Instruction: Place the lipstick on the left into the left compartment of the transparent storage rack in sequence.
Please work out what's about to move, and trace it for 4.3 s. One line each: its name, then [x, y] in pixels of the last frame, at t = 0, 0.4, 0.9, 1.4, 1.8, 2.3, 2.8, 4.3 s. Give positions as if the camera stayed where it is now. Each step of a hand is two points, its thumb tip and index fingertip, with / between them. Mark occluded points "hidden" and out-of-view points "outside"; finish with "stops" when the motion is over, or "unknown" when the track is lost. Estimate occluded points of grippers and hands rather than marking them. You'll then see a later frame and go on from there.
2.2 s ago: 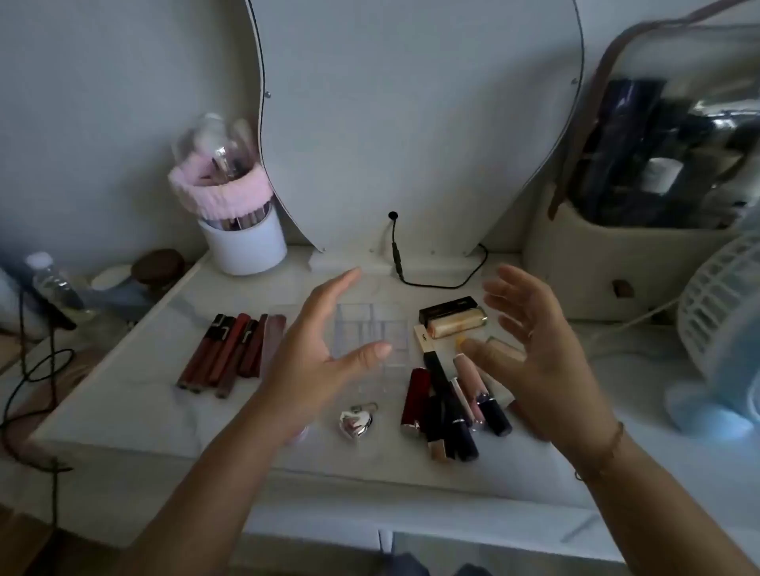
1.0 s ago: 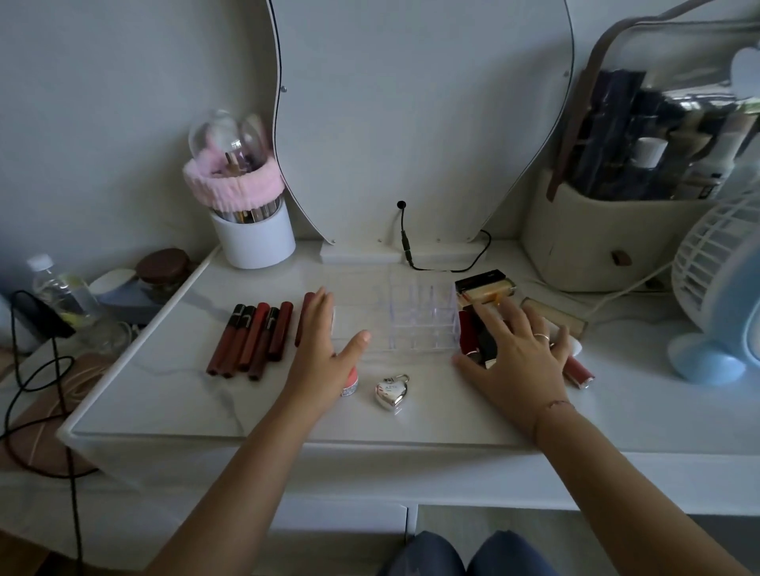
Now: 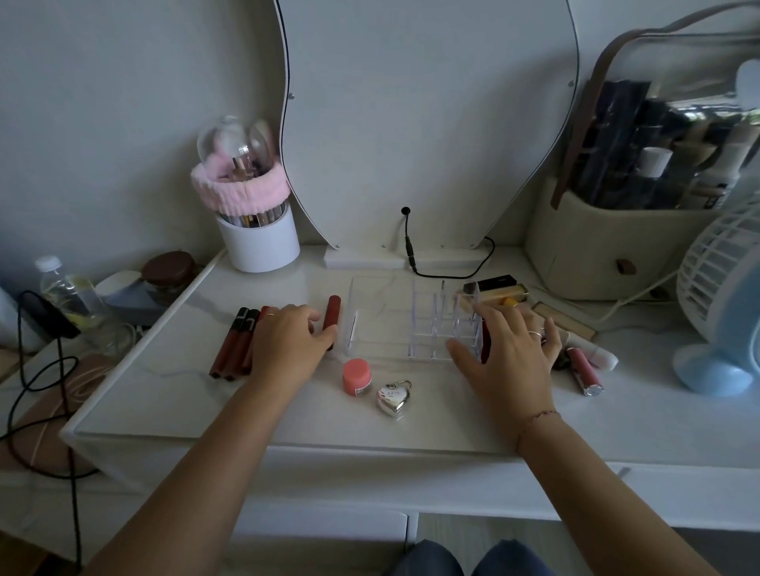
red lipstick tube: [331, 319] [339, 312] [334, 278] [356, 283] [366, 286] [357, 292] stops
dark red lipstick tube: [281, 335] [281, 335] [281, 335] [281, 335] [281, 335] [281, 335] [281, 318] [378, 273]
left hand: [334, 322]/[320, 317] [335, 321]/[325, 334] [338, 298]/[337, 293] [359, 299]/[350, 283] [348, 323]/[347, 307] [348, 333]/[346, 316] [294, 328]/[293, 318] [346, 317]/[338, 299]
right hand: [450, 334]/[473, 297] [480, 328]/[473, 301] [466, 310]/[467, 289] [344, 261]/[342, 252] [367, 268]/[364, 256] [357, 279]/[350, 264] [356, 285]/[353, 264] [377, 250]/[377, 245]

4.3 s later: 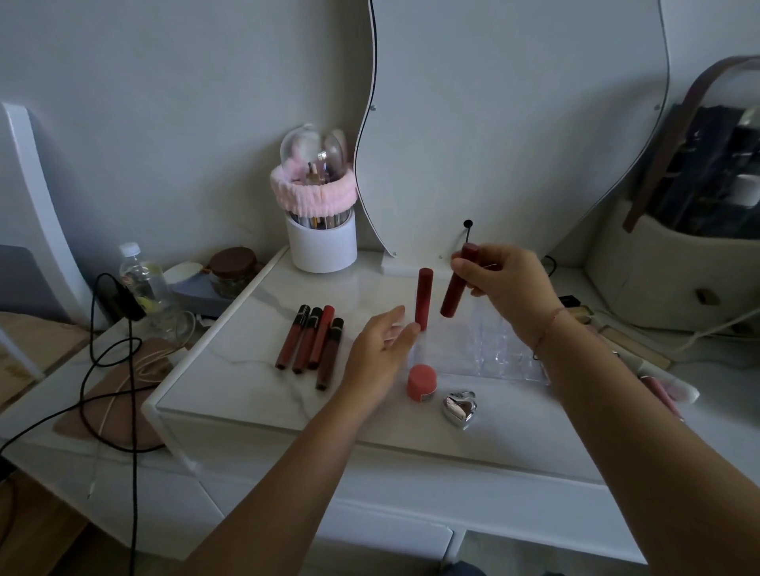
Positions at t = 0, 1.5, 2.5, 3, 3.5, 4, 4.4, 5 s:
dark red lipstick tube: [458, 281] [441, 307] stops
brownish lip gloss with black cap: [329, 353] [331, 340] [420, 299] [470, 294] [456, 295] [456, 295] [456, 294] [458, 302]
left hand: [414, 322]/[403, 305] [339, 342]/[323, 333] [420, 301]/[414, 291] [416, 334]/[410, 315] [411, 338]/[411, 315] [412, 338]/[412, 315] [412, 339]/[406, 316] [324, 326]/[307, 333]
right hand: [455, 259]/[454, 254] [447, 286]/[455, 261] [427, 273]/[419, 270] [465, 265]/[460, 255] [452, 270]/[449, 258] [451, 279]/[450, 266] [453, 280]/[456, 261] [461, 284]/[469, 259]

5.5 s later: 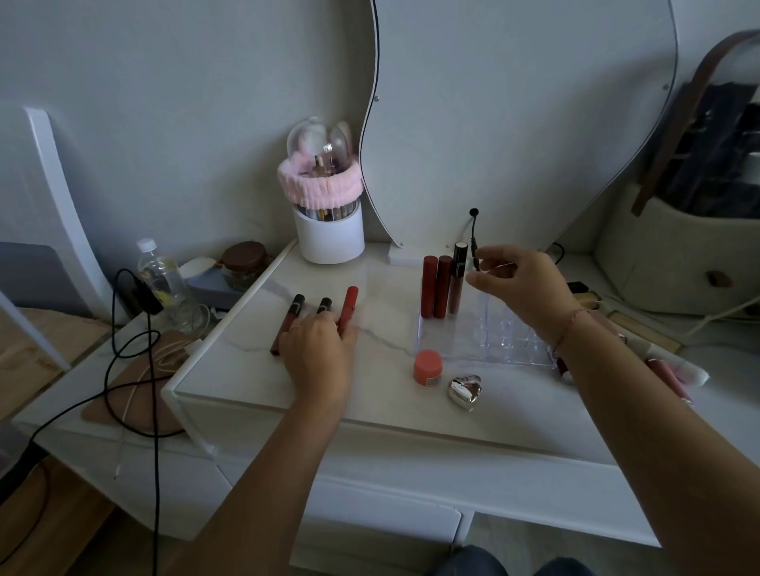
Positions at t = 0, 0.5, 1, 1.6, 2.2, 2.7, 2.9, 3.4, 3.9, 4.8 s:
bright red lip gloss tube: [348, 309] [445, 267] [481, 268] [473, 281] [475, 282] [470, 295] stops
rose lip gloss with black cap: [323, 308] [323, 308] [337, 308] [341, 315] [361, 304] [410, 296] [416, 304] [440, 290] [433, 293] [433, 292]
rose lip gloss with black cap: [287, 324] [287, 324] [287, 324] [287, 324] [287, 324] [287, 324] [287, 324] [298, 313] [305, 315] [388, 290]
left hand: [346, 315]/[336, 321] [430, 295]/[425, 285] [353, 322]/[337, 305] [337, 325]/[331, 318] [357, 312]/[353, 298] [406, 308]/[409, 286] [415, 313]/[418, 289] [315, 311]/[294, 301] [309, 318]/[304, 324] [388, 302]/[386, 290]
right hand: [467, 270]/[475, 246] [452, 250]/[440, 258] [479, 245]/[474, 238] [469, 261]/[470, 256] [470, 269]/[471, 258] [442, 257]/[444, 239] [429, 261]/[425, 255] [438, 259]/[440, 246] stops

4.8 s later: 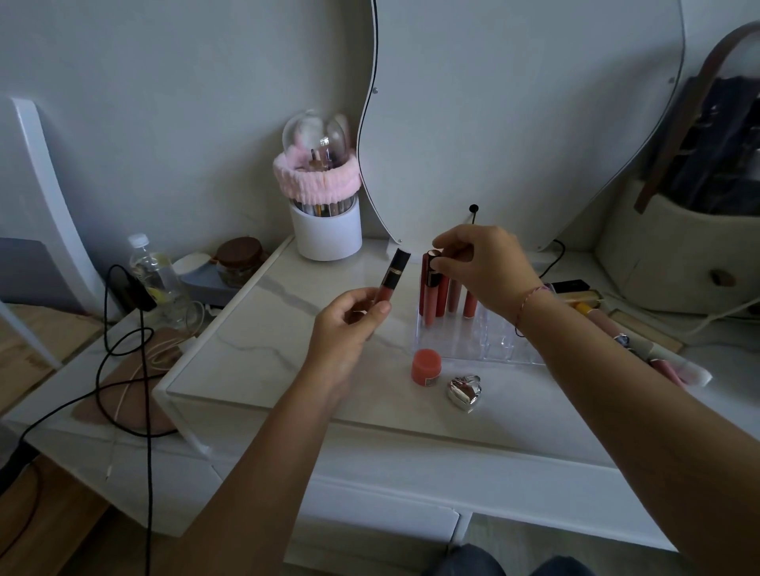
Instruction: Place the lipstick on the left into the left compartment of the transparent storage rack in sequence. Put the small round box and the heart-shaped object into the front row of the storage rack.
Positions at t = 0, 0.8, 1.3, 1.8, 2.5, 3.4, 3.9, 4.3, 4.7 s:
rose lip gloss with black cap: [386, 289] [461, 277] [452, 287] stops
small round pink jar: [426, 367] [426, 367] [426, 367] [426, 367] [426, 367] [426, 365] [426, 366] [435, 341] [436, 321]
left hand: [386, 301]/[384, 289] [405, 288]/[403, 277] [408, 306]/[418, 302] [408, 307]/[417, 300] [413, 311]/[419, 301] [439, 378]/[422, 347] [409, 350]/[407, 325] [406, 339]/[420, 323] [410, 341]/[419, 322]
right hand: [435, 258]/[434, 242] [470, 228]/[467, 223] [452, 257]/[456, 243] [448, 258]/[451, 244] [448, 263]/[451, 245] [436, 380]/[435, 346] [417, 364]/[425, 341] [424, 346]/[431, 327] [428, 314]/[438, 310]

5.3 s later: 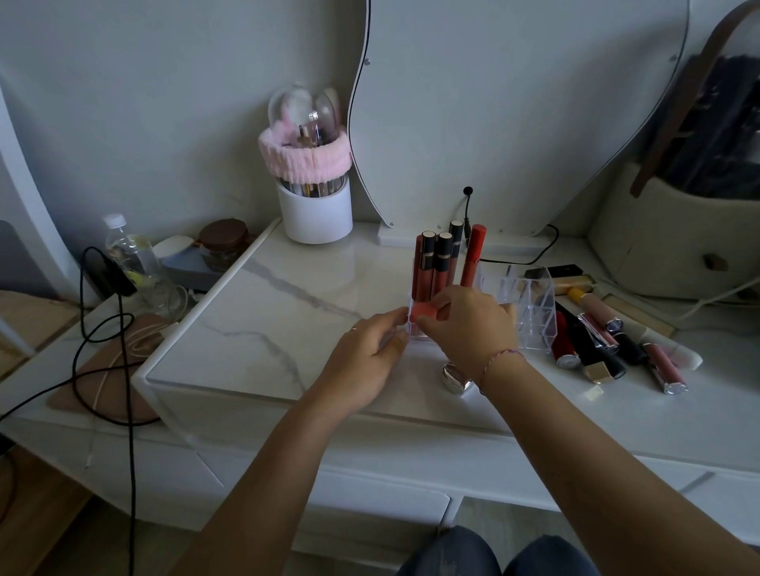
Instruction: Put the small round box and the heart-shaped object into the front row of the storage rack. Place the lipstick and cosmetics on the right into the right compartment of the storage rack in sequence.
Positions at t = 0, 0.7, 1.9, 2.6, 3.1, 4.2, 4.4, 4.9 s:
silver heart-shaped case: [457, 378] [456, 377] [452, 312] [452, 322] stops
black and gold square lipstick: [589, 356] [589, 356] [589, 356] [589, 356] [601, 352] [573, 268] [561, 256] [557, 280]
left hand: [405, 325]/[422, 307] [404, 329]/[413, 303] [406, 332]/[419, 305] [407, 332]/[417, 306] [419, 307]/[419, 283] [413, 305]/[440, 281] [414, 304]/[431, 276] [414, 305]/[435, 276]
right hand: [423, 302]/[430, 311] [449, 391]/[444, 354] [443, 316]/[454, 300] [453, 322]/[444, 303] [583, 371]/[587, 326] [579, 255]/[596, 235] [567, 241]/[579, 222] [556, 264]/[553, 244]

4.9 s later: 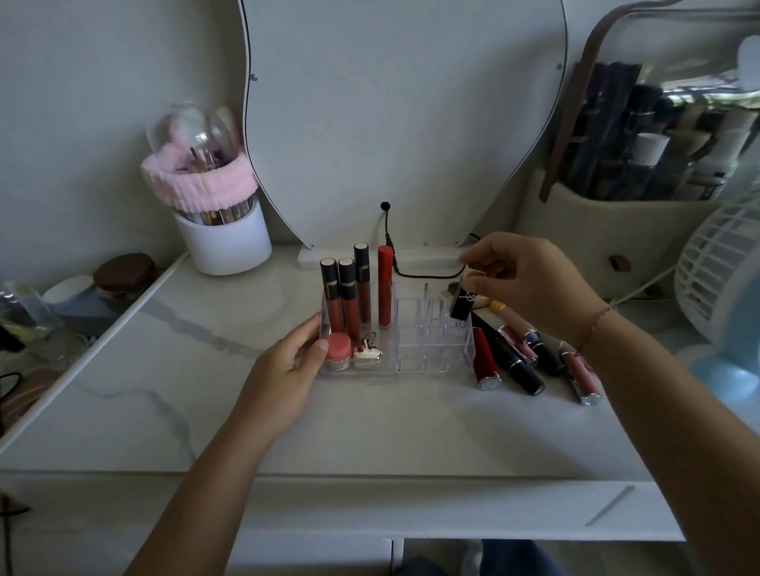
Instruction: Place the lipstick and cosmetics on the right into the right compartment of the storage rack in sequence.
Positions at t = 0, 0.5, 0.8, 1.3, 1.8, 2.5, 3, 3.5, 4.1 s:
black and gold square lipstick: [464, 299] [459, 316] stops
burgundy lipstick with silver base: [484, 359] [484, 359] [484, 359] [489, 359] [490, 287] [446, 291] [451, 294] stops
right hand: [463, 282]/[459, 261] [458, 306]/[444, 286] [473, 366]/[486, 330] [482, 374]/[499, 356] [504, 264]/[502, 246] [449, 275]/[444, 263] [466, 267]/[450, 268] [511, 358]/[529, 352] [520, 369]/[527, 355]

